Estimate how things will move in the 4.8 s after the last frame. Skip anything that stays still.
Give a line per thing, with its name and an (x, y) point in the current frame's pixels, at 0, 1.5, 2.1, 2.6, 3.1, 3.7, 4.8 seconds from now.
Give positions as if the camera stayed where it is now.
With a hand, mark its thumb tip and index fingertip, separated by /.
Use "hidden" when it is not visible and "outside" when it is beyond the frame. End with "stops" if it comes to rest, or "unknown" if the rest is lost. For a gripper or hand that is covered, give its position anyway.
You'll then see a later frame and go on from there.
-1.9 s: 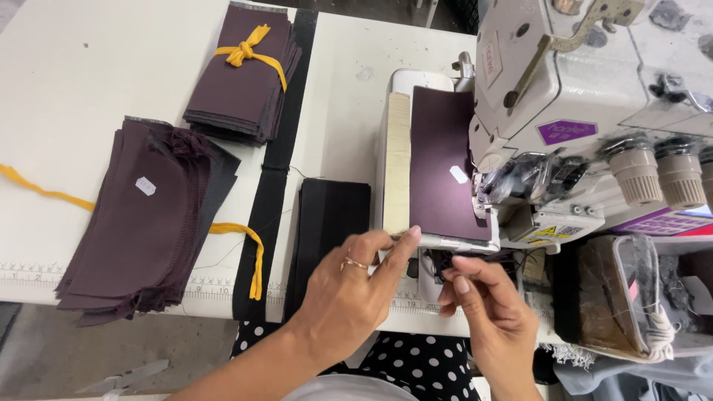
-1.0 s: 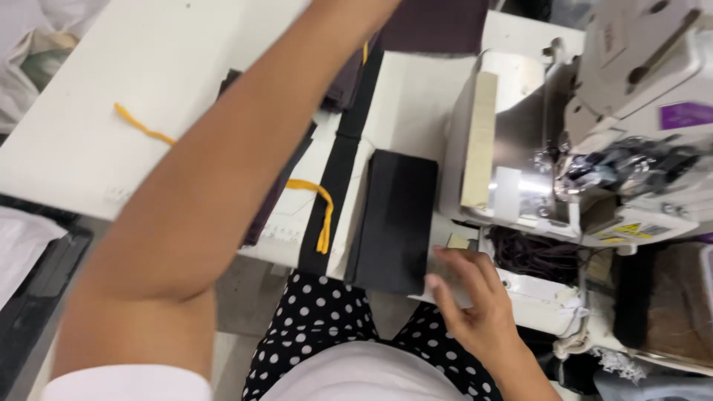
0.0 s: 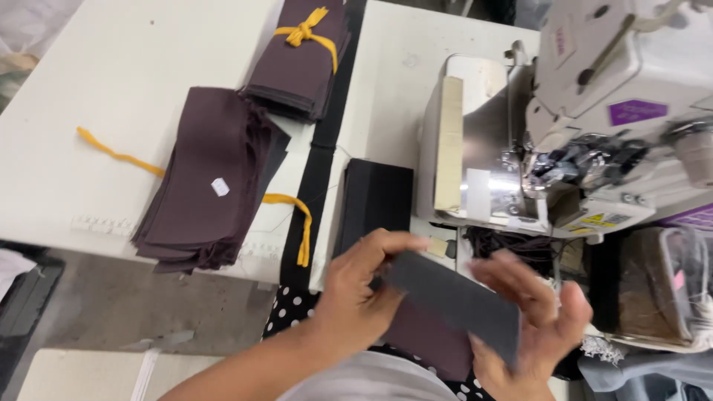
purple fabric piece with white sticker: (451, 312) (496, 212) (499, 134) (480, 47) (220, 129) (219, 156) (219, 156)
purple fabric piece with white sticker: (377, 206) (377, 206) (377, 206) (377, 206) (377, 206) (389, 221) (494, 261)
left hand: (416, 266)/(421, 243) (474, 247)/(480, 200) (446, 211)/(475, 186) outside/(457, 6) (190, 80)/(181, 99) (370, 265)/(386, 245) (479, 239)/(480, 191)
right hand: (481, 328)/(555, 285) (521, 271)/(520, 245) (500, 262)/(498, 237) (449, 274)/(442, 263) (378, 307)/(374, 278) (443, 299)/(434, 280) (520, 285)/(524, 261)

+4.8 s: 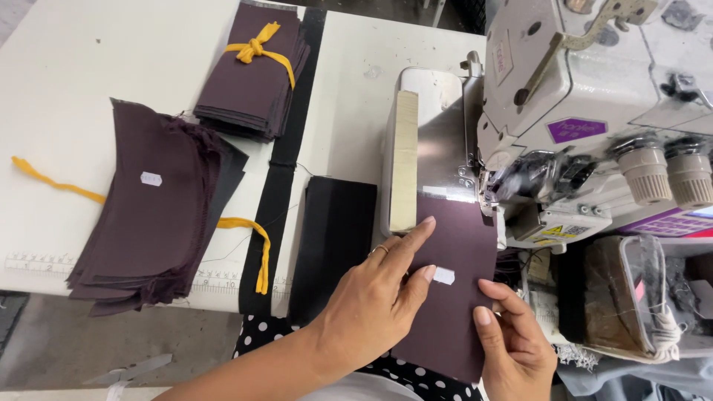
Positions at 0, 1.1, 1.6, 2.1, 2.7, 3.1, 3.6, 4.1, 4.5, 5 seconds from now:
purple fabric piece with white sticker: (451, 287) (457, 166) (450, 93) (459, 187) (473, 337) (426, 358) (144, 208) (162, 207) stops
purple fabric piece with white sticker: (334, 239) (334, 239) (334, 239) (334, 239) (334, 239) (334, 239) (334, 239) (334, 239) (334, 239) (304, 257)
left hand: (430, 270)/(429, 219) (404, 251)/(432, 222) (441, 56)/(417, 63) unknown
right hand: (480, 310)/(484, 283) (474, 279)/(473, 257) (418, 293)/(412, 286) (395, 294)/(392, 282) (512, 297)/(492, 268) (544, 261)/(542, 256) (338, 344)/(334, 312) (340, 327)/(336, 307) (333, 325)/(335, 303) (343, 317)/(331, 307)

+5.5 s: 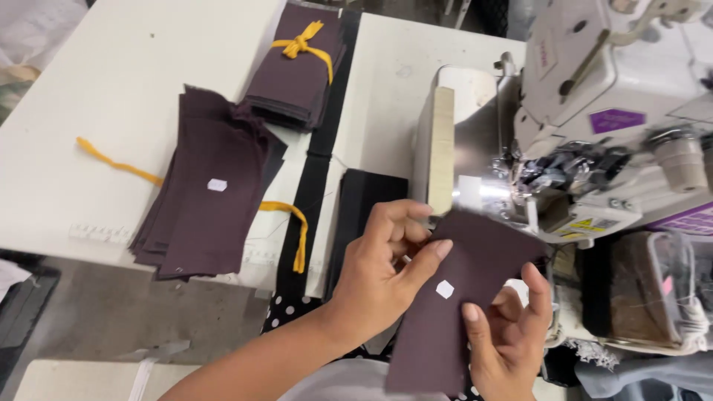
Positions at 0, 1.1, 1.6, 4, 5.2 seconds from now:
purple fabric piece with white sticker: (455, 299) (481, 273) (484, 247) hidden (203, 195)
purple fabric piece with white sticker: (362, 206) (362, 206) (362, 206) (362, 206) (488, 289)
left hand: (441, 252)/(431, 222) (463, 239)/(467, 206) (463, 245)/(471, 216) unknown
right hand: (473, 313)/(529, 271) (501, 295)/(505, 268) (503, 281)/(508, 256) (371, 310)/(371, 284) (524, 310)/(550, 278)

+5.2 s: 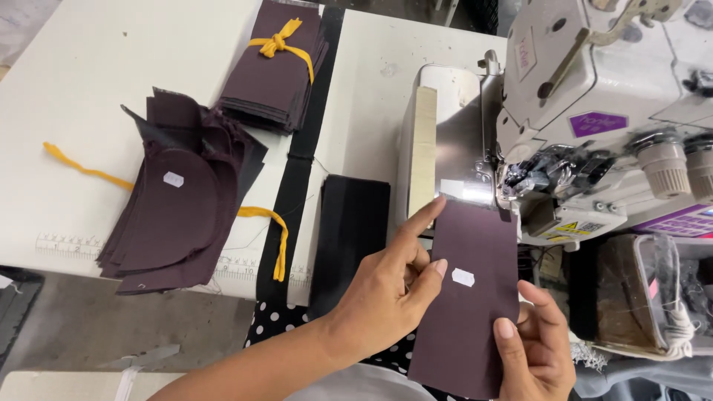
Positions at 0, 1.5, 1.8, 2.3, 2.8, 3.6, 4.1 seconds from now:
purple fabric piece with white sticker: (468, 295) (474, 193) (473, 162) (472, 83) (398, 71) (672, 352) (155, 186)
left hand: (442, 270)/(441, 203) (442, 254)/(451, 217) (439, 253)/(452, 221) (460, 57)/(440, 52) (369, 57)/(370, 60) (662, 327)/(699, 307) (114, 159)/(79, 132)
right hand: (502, 319)/(528, 285) (496, 269)/(496, 245) (498, 262)/(500, 235) (431, 281)/(423, 267) (411, 287)/(408, 269) (426, 384)/(435, 387) (349, 321)/(345, 290)

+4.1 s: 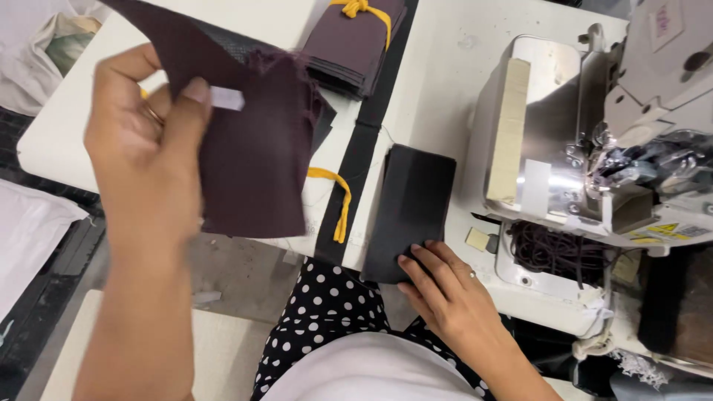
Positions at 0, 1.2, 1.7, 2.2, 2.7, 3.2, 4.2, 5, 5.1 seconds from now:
purple fabric piece with white sticker: (247, 128) (255, 158) stops
purple fabric piece with white sticker: (410, 212) (527, 268) (545, 278) (537, 271) (545, 243) (558, 197) (566, 73) (666, 359) (563, 317)
left hand: (218, 97)/(192, 67) (477, 254)/(467, 234) (536, 253)/(542, 198) (532, 249)/(539, 196) (528, 247)/(543, 204) (525, 247)/(541, 205) (562, 40)/(536, 30) (574, 297)/(588, 271) (598, 375)/(617, 350)
right hand: (401, 287)/(402, 257) (528, 307)/(621, 263) (576, 304)/(605, 275) (564, 296)/(578, 270) (566, 287)/(574, 265) (571, 273)/(576, 250) (509, 267)/(505, 251) (543, 289)/(616, 260) (572, 308)/(580, 264)

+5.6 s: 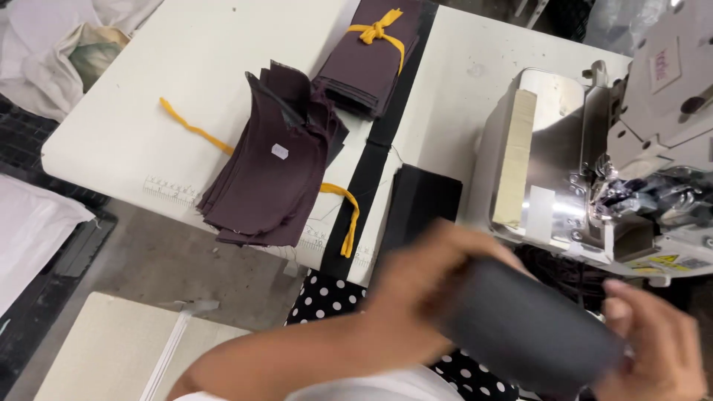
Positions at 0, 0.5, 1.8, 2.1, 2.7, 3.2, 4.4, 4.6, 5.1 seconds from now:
purple fabric piece with white sticker: (529, 331) (259, 159) (284, 151) (270, 153) (283, 163) (278, 146) stops
left hand: (502, 309)/(508, 268) (241, 135)/(244, 137) (292, 158)/(263, 98) (300, 228)/(297, 162) (222, 155)/(239, 134) (253, 160)/(252, 134) (381, 276)/(390, 261) (364, 266)/(389, 256) (371, 271)/(386, 269)
right hand: (620, 301)/(611, 281) (368, 239)/(358, 217) (314, 116)/(301, 81) (284, 144)/(289, 100) (296, 176)/(343, 137) (270, 166)/(315, 134) (407, 313)/(408, 274) (419, 305)/(411, 285) (427, 294)/(419, 293)

